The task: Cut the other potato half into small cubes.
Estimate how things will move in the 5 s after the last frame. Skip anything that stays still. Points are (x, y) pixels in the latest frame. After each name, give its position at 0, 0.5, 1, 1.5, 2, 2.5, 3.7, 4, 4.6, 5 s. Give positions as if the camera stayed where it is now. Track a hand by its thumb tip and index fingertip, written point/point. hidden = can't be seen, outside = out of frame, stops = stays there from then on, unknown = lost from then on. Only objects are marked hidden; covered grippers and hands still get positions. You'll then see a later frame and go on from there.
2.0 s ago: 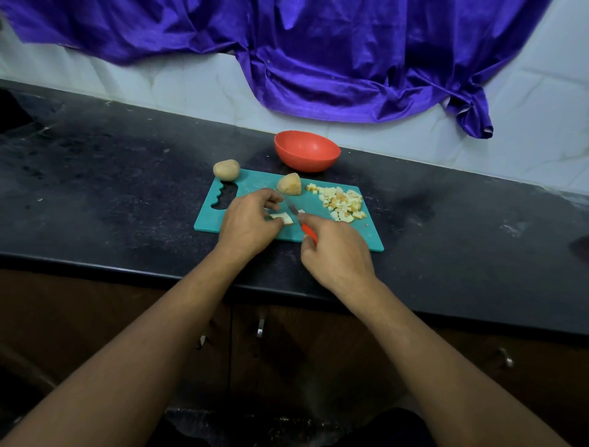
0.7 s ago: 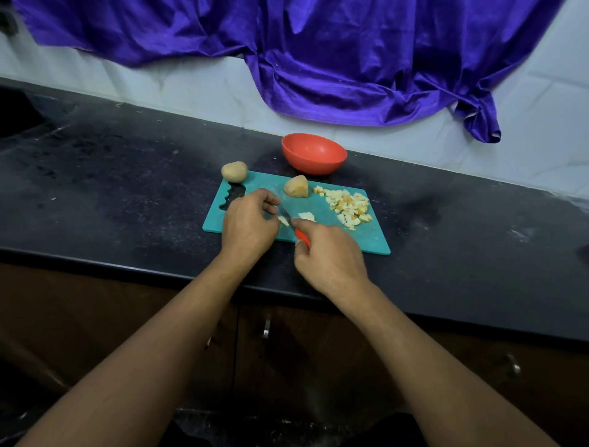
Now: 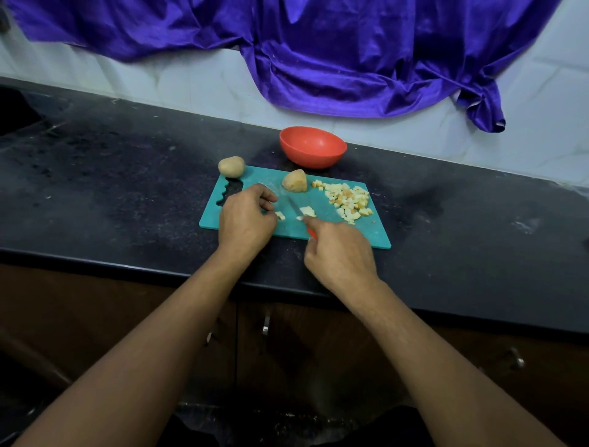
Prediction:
knife with orange handle: (301, 215) (286, 225) (334, 216) (340, 215) (339, 214) (341, 217) (338, 215) (340, 213) (322, 213) (323, 201)
potato half: (294, 182) (294, 182) (294, 182) (299, 179) (300, 177) (296, 197) (288, 208) stops
small bunch of potato strips: (280, 216) (329, 211) (329, 211) (329, 211) (329, 211) (329, 211) (329, 211) (329, 211) hidden hidden
left hand: (268, 213)/(275, 200) (254, 206)/(267, 190) (260, 206)/(269, 193) (288, 188)/(291, 176) (307, 190)/(298, 167) (303, 207)/(299, 186) (301, 212)/(294, 196) (295, 215)/(298, 194) (294, 208)/(297, 194) (294, 213)/(291, 191)
right hand: (309, 233)/(303, 205) (294, 236)/(286, 207) (344, 227)/(339, 204) (347, 226)/(343, 200) (346, 226)/(344, 200) (347, 226)/(343, 201) (344, 227)/(343, 201) (345, 227)/(343, 210) (328, 225)/(324, 208) (334, 209)/(319, 186)

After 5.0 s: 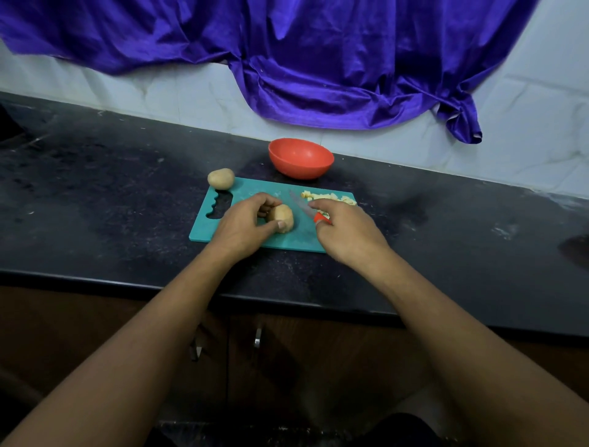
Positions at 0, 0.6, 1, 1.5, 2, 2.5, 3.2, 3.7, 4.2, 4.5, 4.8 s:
knife with orange handle: (312, 213) (303, 205) (303, 205) (303, 204) (302, 204) (305, 197) (293, 194) (286, 198) (293, 213) (297, 222) (301, 230)
right hand: (324, 220)/(308, 198) (311, 199)/(313, 211) (306, 204)/(310, 212) (308, 206)/(306, 215) (317, 202)/(313, 213) (320, 195)/(312, 199) (296, 188)/(303, 193) (289, 183)/(294, 190) (288, 216)/(290, 211) (291, 247)/(289, 220) (306, 240)/(300, 217)

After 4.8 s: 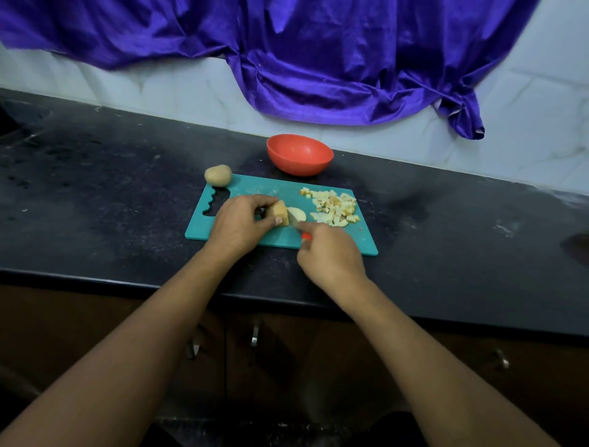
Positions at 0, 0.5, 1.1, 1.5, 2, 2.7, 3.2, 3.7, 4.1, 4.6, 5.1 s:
knife with orange handle: (298, 228) (296, 196) (286, 197) (281, 195) (282, 197) (295, 214) (303, 225) (292, 200) (288, 201) (281, 201) (292, 215)
left hand: (279, 219)/(275, 196) (281, 220)/(274, 206) stops
right hand: (303, 237)/(297, 215) (315, 191)/(300, 198) (303, 190)/(298, 202) (300, 192)/(293, 200) (298, 193)/(297, 202) (286, 231)/(284, 207) (308, 227)/(301, 215) (304, 204)/(293, 201) (294, 207)/(292, 204) (287, 210)/(291, 207) (288, 237)/(281, 210)

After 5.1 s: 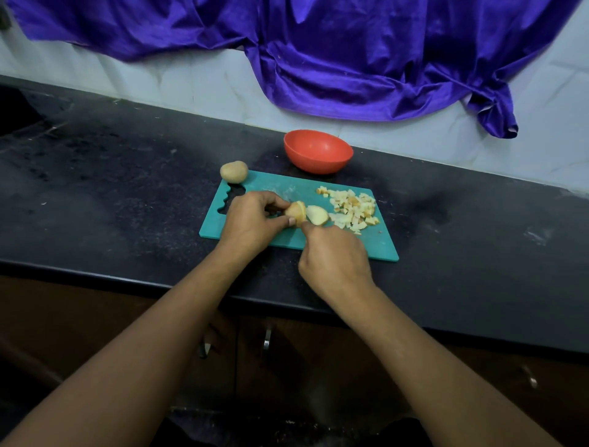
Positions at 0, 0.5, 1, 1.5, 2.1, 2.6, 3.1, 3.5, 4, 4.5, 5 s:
knife with orange handle: (309, 217) (319, 231) (316, 202) (318, 217) (325, 222) (319, 230) (321, 210) (308, 208) (295, 201) (304, 223) (321, 212)
right hand: (304, 239)/(298, 211) (324, 236)/(317, 220) (329, 209)/(317, 198) (328, 223)/(320, 206) (333, 226)/(327, 209) (327, 235)/(320, 222) (334, 217)/(323, 199) (320, 215)/(309, 197) (307, 222)/(306, 211) (305, 244)/(302, 213) (333, 218)/(323, 208)

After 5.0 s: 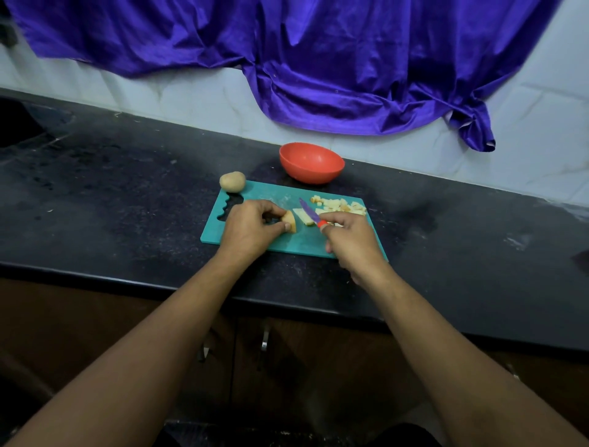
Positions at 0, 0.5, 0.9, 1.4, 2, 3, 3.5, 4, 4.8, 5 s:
knife with orange handle: (316, 218) (296, 217) (289, 210) (295, 228) (308, 221) (293, 222) (312, 224) (293, 219) (283, 212) (286, 212)
right hand: (327, 224)/(317, 214) (305, 228)/(298, 212) (298, 236)/(297, 215) (296, 249)/(295, 216) (317, 228)/(309, 211) (299, 240)/(294, 219) (319, 228)/(313, 216) (301, 230)/(295, 216) (290, 239)/(288, 208) (296, 237)/(291, 205)

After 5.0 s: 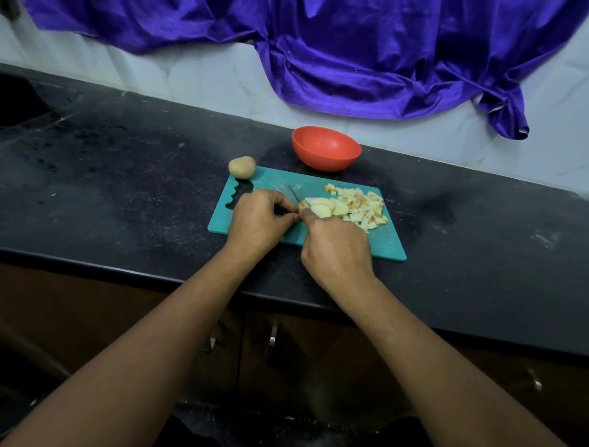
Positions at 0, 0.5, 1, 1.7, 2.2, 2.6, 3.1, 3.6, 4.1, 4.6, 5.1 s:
knife with orange handle: (299, 202) (305, 209) (340, 213) (372, 198) (370, 198) (369, 199) (368, 199) stops
potato half: (302, 207) (308, 214) (308, 217) (328, 212) (341, 207) (320, 197) hidden hidden hidden hidden hidden
thin potato slice: (340, 209) (340, 209) (340, 209) (340, 209) (340, 209) (340, 209) (339, 205) (333, 197) (329, 197) (334, 207) (329, 213)
left hand: (295, 214)/(296, 210) (297, 214)/(294, 205) (307, 221)/(305, 202) (333, 215)/(328, 211) (353, 214)/(350, 202) (324, 193)/(320, 193) (344, 206)/(342, 201) (326, 198)/(328, 191) (330, 201)/(320, 192) (334, 209)/(325, 202) (326, 195)/(315, 198)
right hand: (309, 228)/(304, 194) (319, 235)/(312, 207) (346, 225)/(344, 207) (374, 212)/(378, 194) (373, 214)/(376, 195) (374, 214)/(378, 194) (372, 215)/(374, 195) (372, 214)/(376, 194) (370, 214)/(374, 194) (369, 215)/(372, 196) (368, 216)/(370, 197)

